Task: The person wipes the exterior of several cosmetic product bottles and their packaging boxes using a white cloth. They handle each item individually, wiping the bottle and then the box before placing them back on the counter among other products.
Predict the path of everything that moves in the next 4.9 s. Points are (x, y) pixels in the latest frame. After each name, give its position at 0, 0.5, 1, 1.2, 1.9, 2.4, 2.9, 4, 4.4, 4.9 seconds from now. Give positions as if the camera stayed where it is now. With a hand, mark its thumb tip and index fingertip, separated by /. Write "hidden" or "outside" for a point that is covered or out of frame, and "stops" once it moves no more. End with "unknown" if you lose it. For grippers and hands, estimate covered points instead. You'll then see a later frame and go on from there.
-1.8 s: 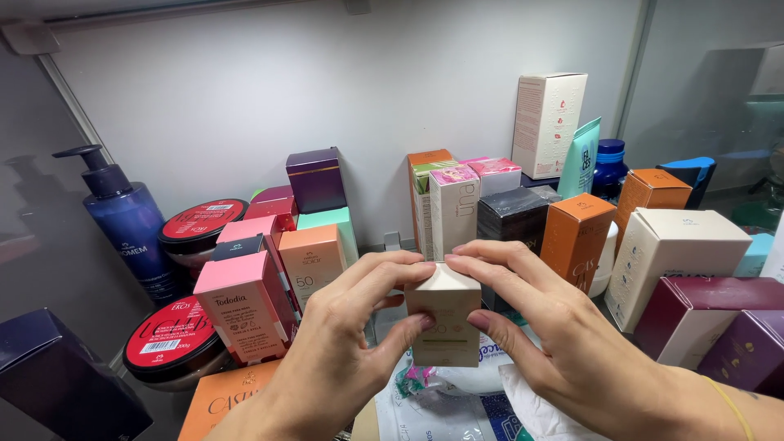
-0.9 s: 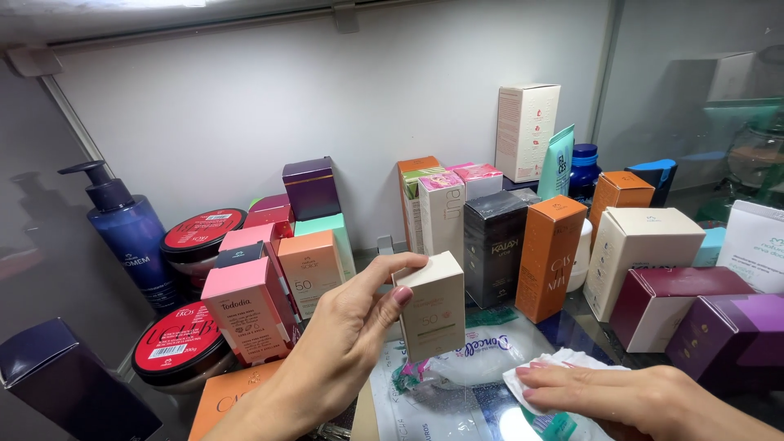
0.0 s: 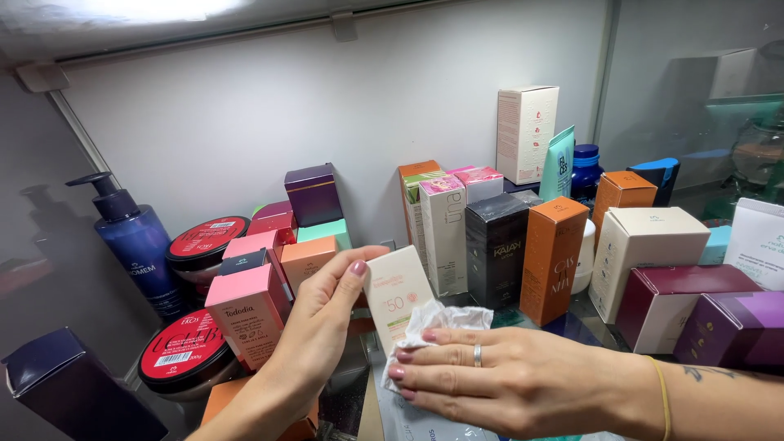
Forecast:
cream SPF 50 cosmetic box: (401, 300) (404, 303) (396, 313) (401, 339) (417, 356) (413, 341) (401, 312) (417, 319) (474, 309) (517, 268)
white cloth: (435, 333) (414, 332) (414, 359) (419, 316) (449, 307) (432, 288) (419, 364) (556, 373) (537, 399) (528, 390)
left hand: (364, 261)/(393, 260) (363, 260)/(399, 253) (372, 261)/(395, 266) (392, 274)/(415, 284) (443, 347)/(424, 297) (381, 272)/(434, 262) (347, 251)/(399, 241) (436, 318)/(414, 264) (468, 332)/(460, 264) (515, 294)/(476, 237)
right hand: (452, 405)/(405, 395) (462, 396)/(402, 381) (456, 424)/(395, 410) (455, 382)/(398, 362) (479, 320)/(436, 295) (480, 337)/(424, 301) (470, 423)/(418, 414) (515, 416)/(516, 421) outside outside/(518, 420)

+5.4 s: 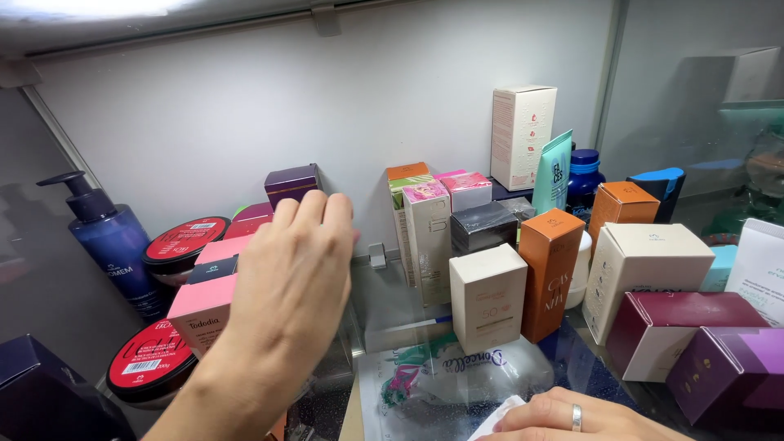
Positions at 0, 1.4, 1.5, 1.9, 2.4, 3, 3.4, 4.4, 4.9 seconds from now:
white cloth: (500, 419) hidden hidden (555, 352) stops
peach SPF 50 sunscreen box: hidden (424, 361) (425, 368) (424, 379) (419, 397) (415, 402) (411, 372) (405, 360) (407, 361)
left hand: (350, 236)/(335, 234) (440, 370)/(438, 334) (442, 375)/(437, 340) (435, 416)/(446, 344) (449, 381)/(410, 373) (445, 384)/(411, 378) (444, 433)/(419, 341) (452, 433)/(391, 341) (456, 433)/(383, 344)
right hand: outside (469, 367)/(453, 340) (471, 375)/(455, 351) (470, 402)/(450, 368) (456, 405)/(438, 389) (456, 410)/(443, 399) (470, 429)/(470, 413) (451, 433)/(421, 387) (461, 383)/(429, 354)

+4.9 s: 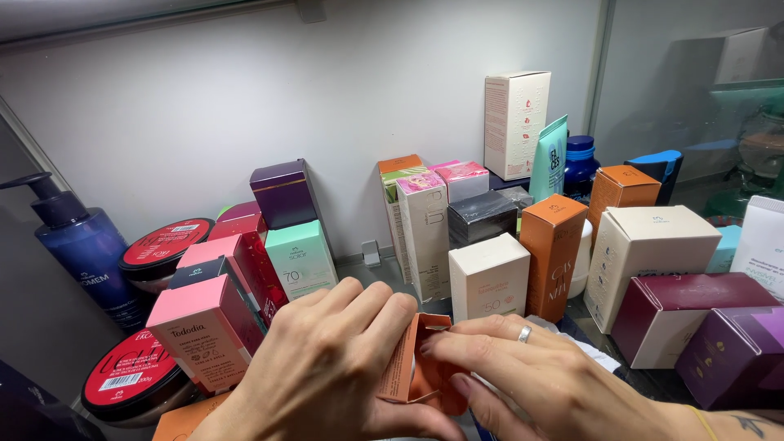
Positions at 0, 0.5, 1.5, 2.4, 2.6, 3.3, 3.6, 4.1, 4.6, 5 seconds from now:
white cloth: (578, 348) (578, 348) (578, 348) (578, 348) (578, 348) (578, 348) (518, 373) (514, 329) (447, 318) (439, 315)
peach SPF 50 sunscreen box: (412, 361) (417, 364) (422, 365) (397, 324) (383, 331) hidden hidden hidden (309, 331) (309, 331)
white sunscreen bottle with orange cap: hidden (426, 370) (443, 363) (459, 308) (464, 303) (437, 309) (425, 310) (422, 305) (419, 314) (418, 322)
left hand: (467, 436)/(384, 345) (480, 432)/(400, 328) (462, 426)/(419, 308) (407, 330)/(385, 297) (419, 377)/(376, 306) (444, 334)/(446, 314) (436, 328)/(432, 295) (423, 298)/(428, 290) (420, 288)/(434, 296) (395, 258)/(470, 289)
right hand: (468, 382)/(433, 353) (449, 392)/(428, 340) (447, 398)/(461, 366) (493, 318)/(537, 314) (507, 310)/(554, 314) (495, 329)/(491, 289) (537, 434)/(497, 374) (562, 398)/(507, 329) (471, 363)/(438, 323) (456, 383)/(407, 340)

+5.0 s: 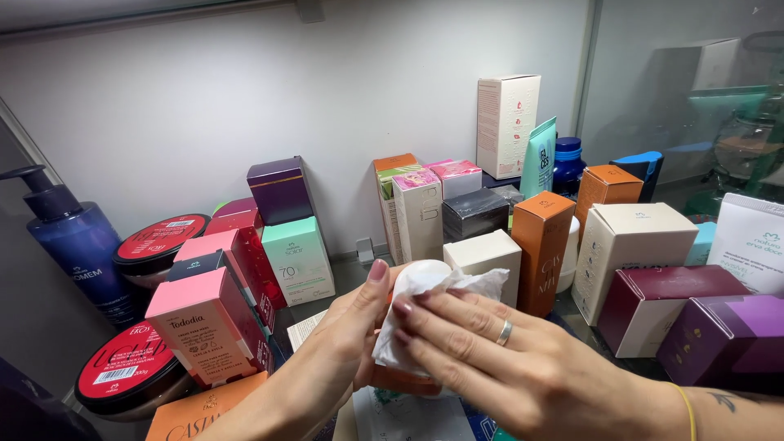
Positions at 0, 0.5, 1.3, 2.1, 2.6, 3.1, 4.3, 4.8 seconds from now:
white cloth: (435, 312) (434, 295) (409, 380) (416, 356) (444, 300) (453, 348) (436, 364) (457, 370)
white sunscreen bottle with orange cap: (413, 321) (407, 346) (429, 322) (392, 308) (416, 368) (393, 328) (382, 380) (371, 333)
left hand: (390, 258)/(463, 289) (401, 280)/(449, 280) (411, 298)/(475, 329) (362, 258)/(434, 333) (383, 281)/(457, 364) (381, 266)/(439, 310) (406, 297)/(400, 355) (351, 248)/(406, 306)
right hand: (451, 380)/(402, 338) (494, 355)/(441, 315) (456, 415)/(418, 408) (461, 389)/(425, 361) (468, 340)/(419, 308) (467, 416)/(417, 378) (460, 403)/(421, 370) (499, 361)/(464, 346)

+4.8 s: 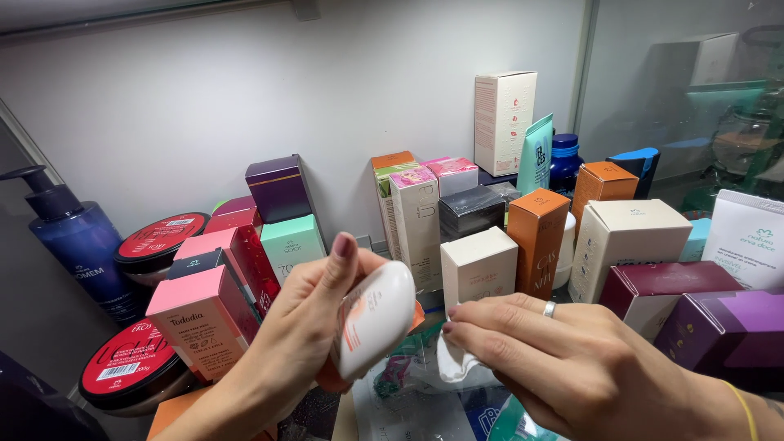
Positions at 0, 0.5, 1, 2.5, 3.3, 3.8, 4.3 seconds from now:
white cloth: (456, 358) (505, 406) stops
peach SPF 50 sunscreen box: (414, 317) (389, 329) (365, 340) (392, 312) (410, 314) (413, 314) (395, 307)
white sunscreen bottle with orange cap: (371, 323) (404, 321) (432, 309) (457, 299) (427, 311) hidden hidden
left hand: (351, 240)/(406, 297) (415, 313)/(411, 240) (384, 281)/(376, 267) (378, 352)/(421, 262) (390, 355)/(433, 263) (402, 354)/(426, 283) (422, 346)/(407, 250)
right hand: (497, 349)/(463, 335) (476, 370)/(430, 301) (456, 329)/(453, 284) (454, 330)/(466, 254) (471, 304)/(451, 255) (455, 326)/(457, 256) (446, 345)/(416, 276)

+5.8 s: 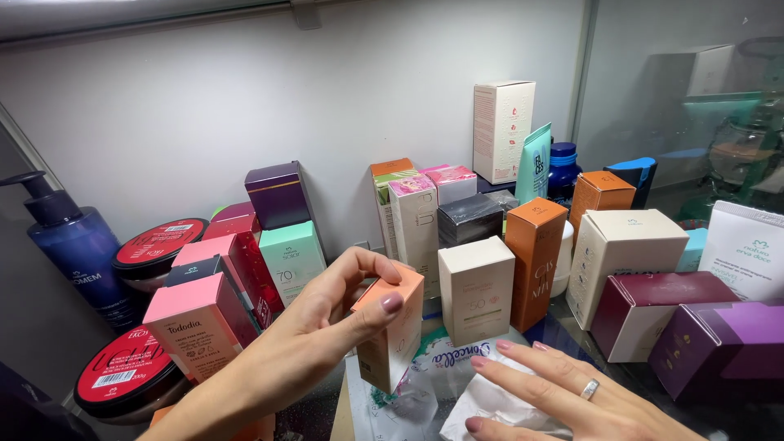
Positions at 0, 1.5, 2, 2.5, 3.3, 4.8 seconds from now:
white cloth: (502, 402) (448, 300) (422, 338) (430, 325) (456, 351) (428, 366)
peach SPF 50 sunscreen box: (391, 326) (410, 337) (400, 303) (416, 368) (372, 298) (378, 414)
left hand: (397, 302)/(402, 289) (404, 337)/(429, 269) (379, 278)/(410, 260) (398, 292)/(435, 281) (340, 237)/(376, 243) (389, 360)/(483, 332)
right hand: outside/(466, 422) (501, 363)/(451, 317) (458, 417)/(414, 354) (450, 426)/(416, 343) (496, 435)/(440, 412) (491, 419)/(426, 374)

